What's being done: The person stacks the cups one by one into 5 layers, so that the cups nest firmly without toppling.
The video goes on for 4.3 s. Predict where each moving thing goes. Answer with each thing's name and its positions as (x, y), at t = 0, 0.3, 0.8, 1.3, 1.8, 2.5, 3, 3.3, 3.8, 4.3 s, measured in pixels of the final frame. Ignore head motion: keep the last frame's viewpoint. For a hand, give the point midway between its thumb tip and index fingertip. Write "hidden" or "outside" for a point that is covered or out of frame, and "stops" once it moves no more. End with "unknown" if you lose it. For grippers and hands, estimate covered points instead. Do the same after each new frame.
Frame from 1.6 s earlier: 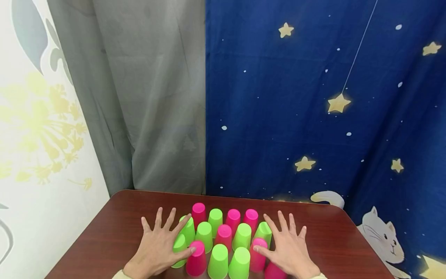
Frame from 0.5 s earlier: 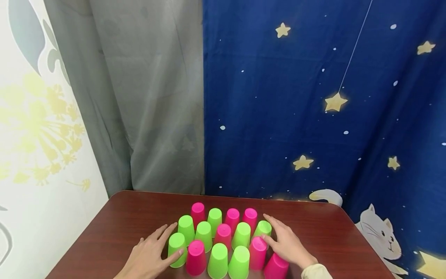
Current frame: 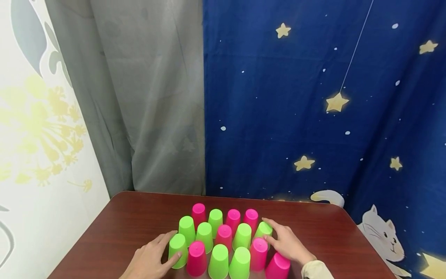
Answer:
green plastic cup: (263, 230) (264, 230) (266, 232) (270, 229) (270, 216) (261, 203) (251, 199) (248, 199) (237, 198) (230, 196)
right hand: (258, 229) (258, 229) (261, 229) (267, 222) (268, 209) (257, 197) (247, 193) (244, 192) (232, 192) (225, 189)

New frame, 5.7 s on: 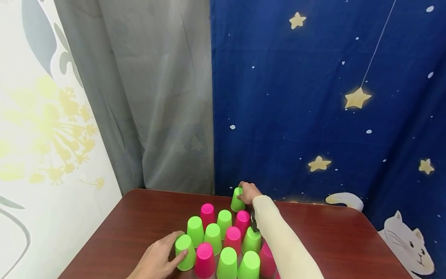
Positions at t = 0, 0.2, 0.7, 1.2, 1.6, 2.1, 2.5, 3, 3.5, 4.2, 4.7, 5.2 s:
green plastic cup: (185, 251) (184, 251) (177, 246) (173, 224) (179, 217) (184, 210) (193, 204) (203, 197) (214, 198) (222, 199) stops
left hand: (183, 244) (182, 244) (174, 239) (169, 217) (176, 209) (181, 204) (190, 198) (201, 192) (211, 193) (218, 194) stops
right hand: (233, 193) (234, 191) (245, 181) (254, 186) (259, 202) (269, 230) (278, 247) (287, 263) (289, 271) (287, 270) stops

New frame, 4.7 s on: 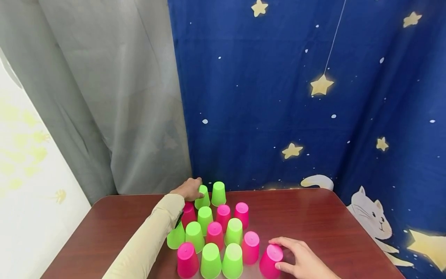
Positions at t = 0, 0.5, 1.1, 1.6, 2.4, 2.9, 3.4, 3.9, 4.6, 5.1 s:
pink plastic cup: (271, 261) (269, 260) (269, 258) (269, 243) (263, 216) (258, 206) (246, 196) (236, 194) stops
left hand: (197, 192) (197, 191) (191, 189) (176, 197) (173, 225) stops
right hand: (268, 256) (266, 254) (266, 251) (265, 238) (261, 209) (255, 199) (243, 191) (233, 189) stops

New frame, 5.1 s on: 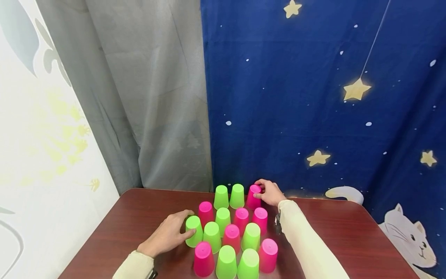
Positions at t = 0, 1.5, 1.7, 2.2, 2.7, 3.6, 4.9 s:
green plastic cup: (194, 231) (182, 220) (184, 216) (185, 212) (191, 205) (202, 197) (205, 196)
left hand: (191, 224) (178, 213) (180, 210) (182, 205) (187, 198) (199, 193) (200, 192)
right hand: (251, 190) (264, 212) (267, 220) (270, 238) (268, 247) (265, 248) (263, 250)

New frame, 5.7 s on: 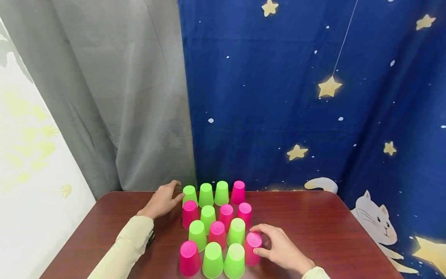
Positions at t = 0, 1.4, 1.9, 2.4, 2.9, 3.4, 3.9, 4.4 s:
pink plastic cup: (253, 249) (257, 248) (261, 243) (263, 232) (263, 217) (258, 201) (255, 195) (255, 194)
left hand: (178, 190) (190, 251) stops
right hand: (247, 243) (251, 242) (256, 237) (258, 226) (258, 210) (253, 194) (252, 187) (252, 187)

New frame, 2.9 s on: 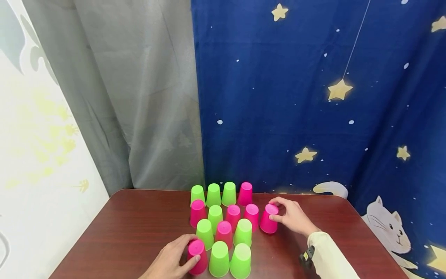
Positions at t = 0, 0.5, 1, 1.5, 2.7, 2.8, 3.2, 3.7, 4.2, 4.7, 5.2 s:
pink plastic cup: (270, 219) (265, 202) (262, 196) stops
pink plastic cup: (198, 257) (197, 256) (198, 256) (198, 255) (192, 252) (191, 249) (190, 242) (188, 228) (195, 204) (202, 182) (205, 179)
left hand: (195, 250) (196, 250) (196, 249) (197, 249) (190, 245) (189, 243) (188, 235) (186, 221) (191, 197) (199, 176) (202, 172)
right hand: (265, 211) (261, 195) (259, 189) (259, 188) (270, 194) (270, 195) (269, 204) (251, 231) (241, 254) (238, 256) (237, 254)

